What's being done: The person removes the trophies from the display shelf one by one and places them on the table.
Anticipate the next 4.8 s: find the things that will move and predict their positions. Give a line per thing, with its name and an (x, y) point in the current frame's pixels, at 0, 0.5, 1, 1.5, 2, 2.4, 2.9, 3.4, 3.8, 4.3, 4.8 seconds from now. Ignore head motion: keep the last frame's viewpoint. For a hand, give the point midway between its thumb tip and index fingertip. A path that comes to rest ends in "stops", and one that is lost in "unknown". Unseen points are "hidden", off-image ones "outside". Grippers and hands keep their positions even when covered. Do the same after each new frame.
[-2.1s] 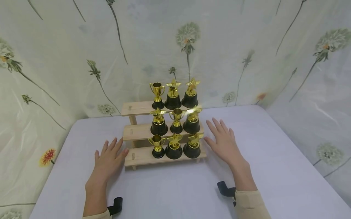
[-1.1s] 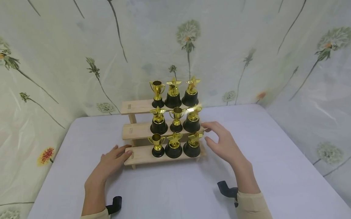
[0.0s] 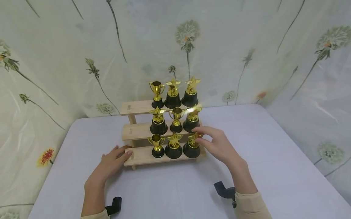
gold star trophy with black base: (192, 146) (195, 145) (205, 138) (212, 133) (211, 127) (209, 123) (207, 121) stops
right hand: (200, 135) (204, 132) (213, 125) (218, 120) (218, 116) (216, 114) (213, 111) (211, 111) (211, 111) (215, 106) (216, 99)

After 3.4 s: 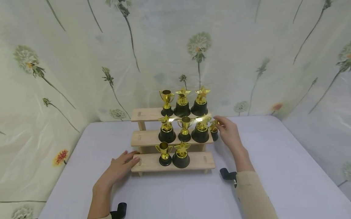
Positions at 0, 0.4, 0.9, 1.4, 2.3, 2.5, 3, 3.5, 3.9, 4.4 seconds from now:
gold star trophy with black base: (182, 156) (182, 156) (182, 156) (182, 156) (182, 156) (182, 156) (181, 155) (185, 154) (192, 151) (207, 145)
right hand: (221, 120) (221, 120) (226, 116) (226, 108) (191, 132) (185, 138) (183, 146) (188, 144) (196, 139) (215, 132)

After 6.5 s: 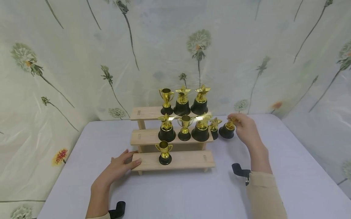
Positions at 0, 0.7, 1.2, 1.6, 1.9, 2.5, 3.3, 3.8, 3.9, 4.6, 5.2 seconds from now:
right hand: (237, 119) (235, 121) (235, 122) (236, 116) (238, 110) (222, 112) (186, 135) (173, 144) (173, 144) (170, 147) (170, 148)

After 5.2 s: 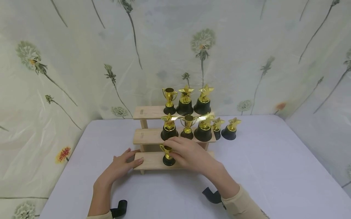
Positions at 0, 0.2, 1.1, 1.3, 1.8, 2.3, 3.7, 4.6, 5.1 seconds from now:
gold cup trophy with black base: (168, 155) (170, 156) (187, 147) (192, 144) (203, 141) (216, 141) (238, 134) (244, 131) (245, 130)
right hand: (173, 148) (174, 149) (191, 138) (196, 136) (208, 132) (220, 130) (244, 124) (250, 125) (254, 124)

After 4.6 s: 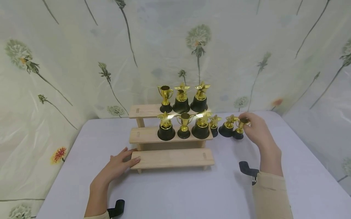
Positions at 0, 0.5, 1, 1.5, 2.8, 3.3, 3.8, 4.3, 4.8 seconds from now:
gold star trophy with black base: (201, 126) (201, 126) (201, 126) (201, 126) (201, 126) (201, 126) (202, 127) (208, 123) (214, 123)
right hand: (247, 122) (251, 121) (250, 120) (249, 117) (216, 113) (210, 116) (215, 115) (223, 112) (229, 111)

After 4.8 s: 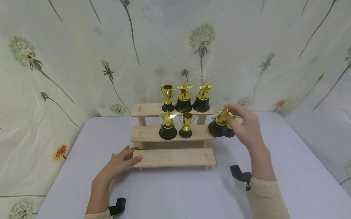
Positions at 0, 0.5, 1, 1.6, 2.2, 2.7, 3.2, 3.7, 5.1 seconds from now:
gold star trophy with black base: (219, 123) (225, 126) (220, 132) (217, 139) (216, 141) stops
right hand: (231, 111) (235, 113) (230, 120) (226, 128) (225, 130) (224, 131) (225, 130) (224, 130) (211, 117)

